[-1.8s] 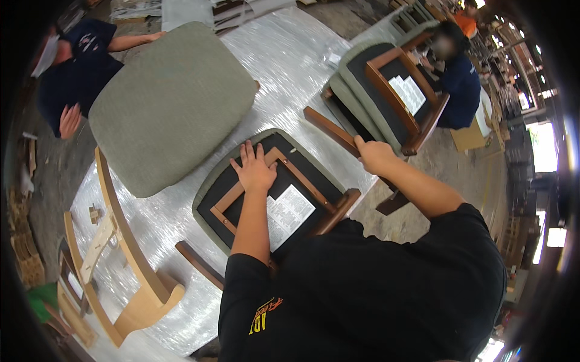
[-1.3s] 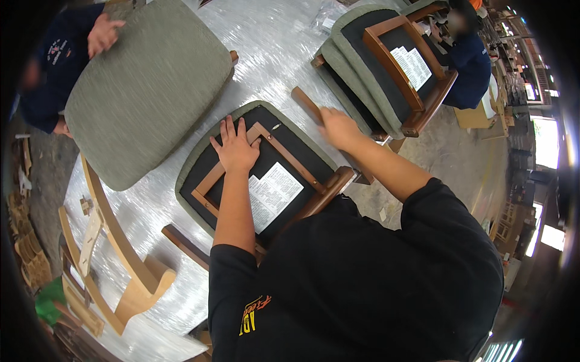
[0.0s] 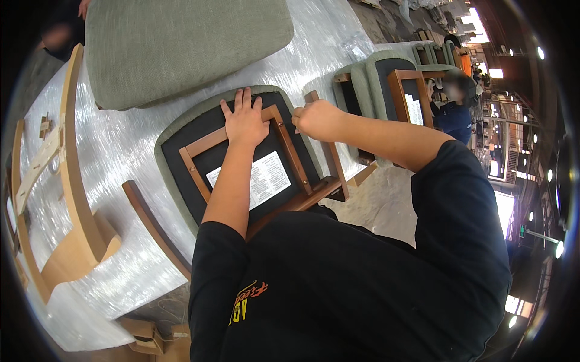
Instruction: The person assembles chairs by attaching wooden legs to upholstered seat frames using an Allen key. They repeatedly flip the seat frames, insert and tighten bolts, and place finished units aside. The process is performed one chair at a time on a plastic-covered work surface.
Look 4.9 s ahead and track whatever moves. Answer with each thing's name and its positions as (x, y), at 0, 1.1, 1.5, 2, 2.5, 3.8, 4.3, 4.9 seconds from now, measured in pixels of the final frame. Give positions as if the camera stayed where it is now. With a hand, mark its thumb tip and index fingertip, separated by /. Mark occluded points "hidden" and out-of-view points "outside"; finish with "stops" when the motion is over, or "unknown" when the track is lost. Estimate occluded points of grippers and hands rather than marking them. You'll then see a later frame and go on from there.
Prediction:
small metal Allen key: (296, 129) (298, 125) (309, 143) (322, 165) (333, 185) (324, 192) (321, 198) (322, 193)
left hand: (264, 122)/(257, 98) (264, 121)/(257, 98) (265, 121)/(258, 99) (265, 121)/(258, 98) (261, 149)/(274, 125) (302, 179)/(303, 169) (300, 181)/(301, 160) (296, 185)/(291, 158)
right hand: (302, 133)/(304, 123) (296, 129)/(308, 123) (292, 130)/(306, 132) (289, 120)/(294, 127) (322, 178)/(321, 186) (312, 183)/(318, 176) (308, 181)/(316, 181) (309, 169)/(313, 182)

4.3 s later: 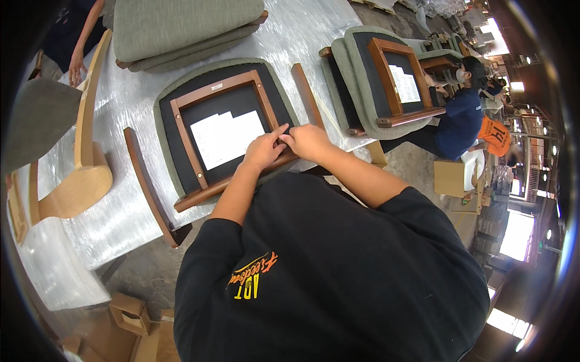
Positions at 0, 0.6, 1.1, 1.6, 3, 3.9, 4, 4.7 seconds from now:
small metal Allen key: (282, 138) (287, 137) (312, 96) (312, 96) hidden hidden hidden hidden
left hand: (283, 146)/(284, 126) (277, 147)/(272, 119) (196, 85)/(193, 73) (209, 69)/(190, 62) (200, 140)/(182, 124) (203, 136)/(184, 121) (203, 135)/(184, 121) (191, 117)/(189, 113)
right hand: (283, 137)/(295, 142) (287, 129)/(294, 145) (305, 120)/(300, 129) (232, 191)/(238, 176) (295, 86)/(297, 87) (192, 109)/(198, 114) (194, 109)/(199, 114) (186, 113)/(196, 108)

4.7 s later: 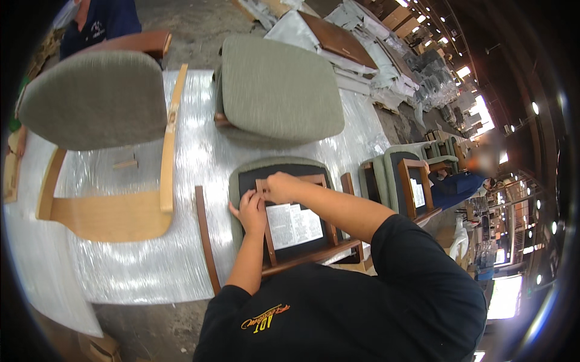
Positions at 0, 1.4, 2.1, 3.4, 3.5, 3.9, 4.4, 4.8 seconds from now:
left hand: (261, 199)/(260, 195) (265, 267)/(258, 254) (268, 276)/(262, 264) (271, 273)/(261, 266) (270, 273)/(260, 265) (272, 254)/(270, 249) (272, 248)/(269, 247) (272, 249)/(269, 244)
right hand: (265, 196)/(272, 194) (264, 189)/(267, 191) (280, 252)/(281, 250) (281, 254)/(282, 252) (282, 253)/(282, 250) (280, 256)/(280, 252) (281, 250)/(281, 247) (275, 255)/(272, 250)

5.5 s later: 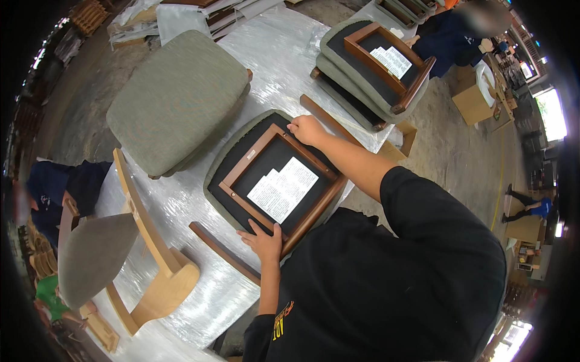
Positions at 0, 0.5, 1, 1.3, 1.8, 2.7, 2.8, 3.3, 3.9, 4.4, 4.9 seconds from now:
small metal Allen key: (290, 132) (287, 135) hidden hidden hidden (326, 165) (327, 164) hidden hidden hidden hidden
left hand: (278, 226)/(249, 221) (277, 226)/(248, 220) (276, 225)/(248, 219) (275, 224)/(247, 219) (274, 225)/(246, 219) (272, 222)/(244, 217) (272, 222)/(244, 217) (274, 220)/(246, 215) (254, 207)/(233, 200) (237, 144)/(221, 140) (236, 144)/(220, 139)
right hand: (288, 127)/(293, 128) (290, 130)/(295, 137) (294, 131)/(295, 129) (293, 131)/(294, 130) (291, 127)/(288, 127) (332, 161)/(336, 160) (331, 163)/(336, 163) (330, 169)/(331, 167) (329, 181)/(328, 165) (307, 233)/(306, 217) (308, 231)/(304, 219)

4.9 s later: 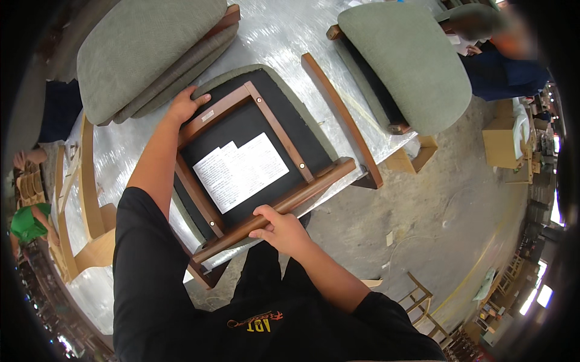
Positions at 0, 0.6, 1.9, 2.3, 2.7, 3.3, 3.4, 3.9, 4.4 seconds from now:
green upholstered seat with wooden frame: (249, 163) (242, 157) stops
dark wooden L-shaped chair leg: (345, 116) (363, 127) (354, 140) (342, 143) (340, 135) (344, 136) (348, 137) (347, 135) (343, 138)
dark wooden L-shaped chair leg: (195, 265) (195, 265) (176, 236) (164, 245) (149, 275) (163, 280) (164, 274) (163, 267) (170, 255)
left hand: (209, 96)/(195, 87) (208, 230)/(200, 223) (189, 250)/(192, 248) (193, 254)/(188, 260) (186, 285)/(180, 286) (195, 270)/(179, 258) (196, 265)/(180, 253) (200, 262)/(183, 249) (210, 255)/(192, 241)
right hand: (255, 233)/(258, 214) (381, 174)/(396, 167) (346, 156)/(348, 141) (340, 170)/(344, 140) (344, 161)/(348, 133) (349, 158)/(353, 136) stops

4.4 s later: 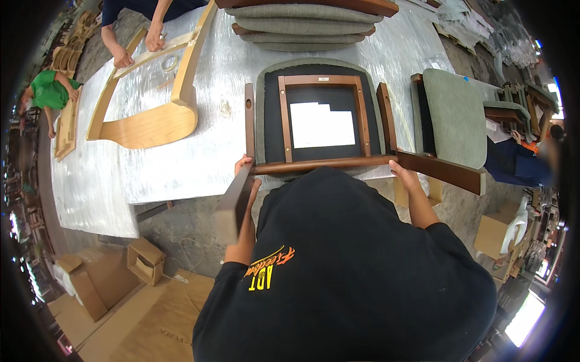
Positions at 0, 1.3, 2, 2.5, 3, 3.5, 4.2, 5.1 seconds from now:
green upholstered seat with wooden frame: (319, 118) (319, 118) (319, 118) (317, 120) (430, 116) (449, 121) (463, 116) (459, 118)
green upholstered seat with wooden frame: (306, 7) (306, 7) (306, 7) (306, 7) (306, 7) (306, 7) outside (320, 129)
dark wooden L-shaped chair leg: (393, 145) (415, 146) (395, 128) (393, 132) stops
dark wooden L-shaped chair leg: (249, 149) (235, 151) (233, 137) (244, 124) stops
left hand: (259, 176)/(249, 159) (224, 168)/(215, 157) (236, 180)/(221, 166) (256, 128)/(246, 128) (388, 119)/(377, 124) (437, 114)/(425, 118) (308, 9)/outside (324, 184)/(323, 172)
right hand: (391, 162)/(398, 150) (417, 157)/(422, 154) (395, 167)/(406, 147) (352, 130)/(362, 135) (470, 137)/(473, 144) (483, 130)/(486, 137) (464, 115)/(467, 115) (366, 168)/(363, 163)

